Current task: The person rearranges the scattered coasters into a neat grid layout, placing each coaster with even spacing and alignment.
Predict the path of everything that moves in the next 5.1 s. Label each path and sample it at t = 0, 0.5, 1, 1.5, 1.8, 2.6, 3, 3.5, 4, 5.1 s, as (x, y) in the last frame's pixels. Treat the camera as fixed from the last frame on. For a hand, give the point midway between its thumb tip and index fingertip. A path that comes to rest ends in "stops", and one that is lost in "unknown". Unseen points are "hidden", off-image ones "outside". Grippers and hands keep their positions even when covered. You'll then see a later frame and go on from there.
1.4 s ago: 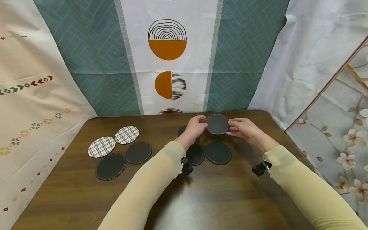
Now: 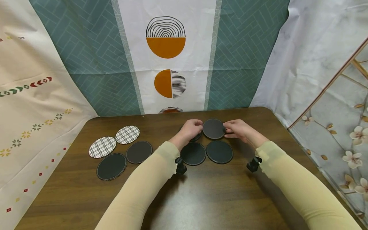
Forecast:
left hand: (201, 125) (201, 126) (202, 126) (202, 126) (202, 126) (198, 125) (190, 126) (170, 131) (151, 136) (124, 142)
right hand: (223, 124) (222, 125) (222, 126) (222, 126) (222, 126) (220, 124) (212, 125) (197, 129) (179, 134) (150, 149)

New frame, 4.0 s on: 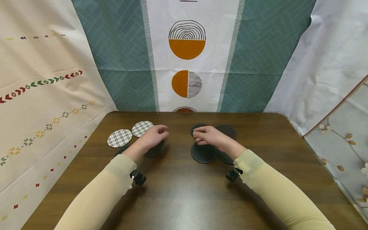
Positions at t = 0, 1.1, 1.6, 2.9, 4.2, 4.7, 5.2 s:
dark brown round coaster: (154, 148) (154, 148) (154, 148) (154, 145) (160, 140) (166, 140) (171, 142)
left hand: (166, 131) (141, 136) (140, 139) (145, 138) (150, 136) (154, 135) (159, 136)
right hand: (192, 132) (165, 144) (163, 145) (161, 145) (168, 137) (176, 137) (181, 138)

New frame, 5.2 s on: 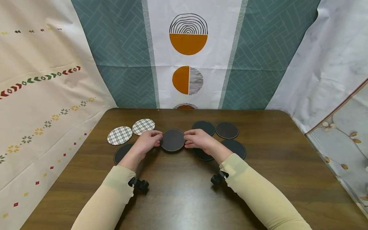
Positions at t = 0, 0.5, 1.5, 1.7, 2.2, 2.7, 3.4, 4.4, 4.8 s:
dark brown round coaster: (173, 140) (176, 142) (177, 146) stops
left hand: (160, 134) (164, 136) (166, 139) (167, 140) (168, 140) (168, 140) (169, 140) (161, 135) (147, 127)
right hand: (182, 136) (185, 137) (186, 138) (187, 138) (189, 138) (189, 138) (188, 138) (186, 135) (175, 131)

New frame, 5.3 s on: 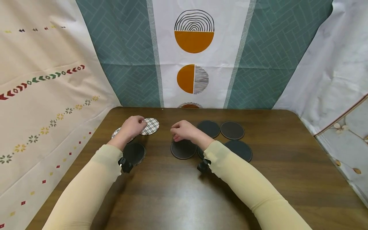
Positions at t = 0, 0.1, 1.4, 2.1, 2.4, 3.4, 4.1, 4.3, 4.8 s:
white plaid round coaster: (148, 126) (148, 126) (149, 126) (152, 128) (153, 129) (156, 125) (170, 124) (175, 123) (181, 123)
left hand: (142, 120) (143, 120) (143, 119) (145, 124) (145, 125) (147, 121) (159, 119) (164, 119) (171, 120)
right hand: (169, 130) (167, 130) (155, 133) (157, 132) (158, 132) (163, 126) (179, 122) (185, 122) (191, 121)

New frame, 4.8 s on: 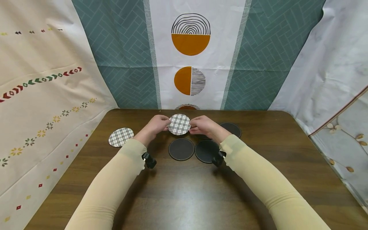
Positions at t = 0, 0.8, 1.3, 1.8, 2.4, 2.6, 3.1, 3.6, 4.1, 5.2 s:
left hand: (169, 121) (171, 124) (171, 125) (173, 126) (172, 126) (168, 124) (157, 124) (144, 131) (129, 139) (114, 153)
right hand: (188, 123) (189, 125) (190, 126) (195, 124) (191, 124) (189, 124) (177, 126) (164, 133) (153, 139) (142, 149)

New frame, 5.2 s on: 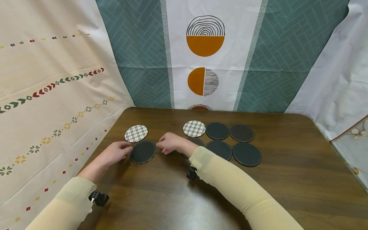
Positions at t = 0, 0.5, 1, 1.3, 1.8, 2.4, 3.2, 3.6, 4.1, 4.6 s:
black round coaster: (143, 152) (143, 152) (143, 153) (143, 153) (146, 152) (147, 152) (159, 146) (164, 144) (166, 144) (167, 144)
left hand: (130, 147) (132, 148) (133, 148) (133, 148) (136, 147) (139, 145) (148, 139) (154, 137) (157, 137) (158, 138)
right hand: (155, 145) (154, 147) (152, 149) (152, 149) (152, 147) (155, 146) (165, 138) (171, 136) (174, 137) (175, 138)

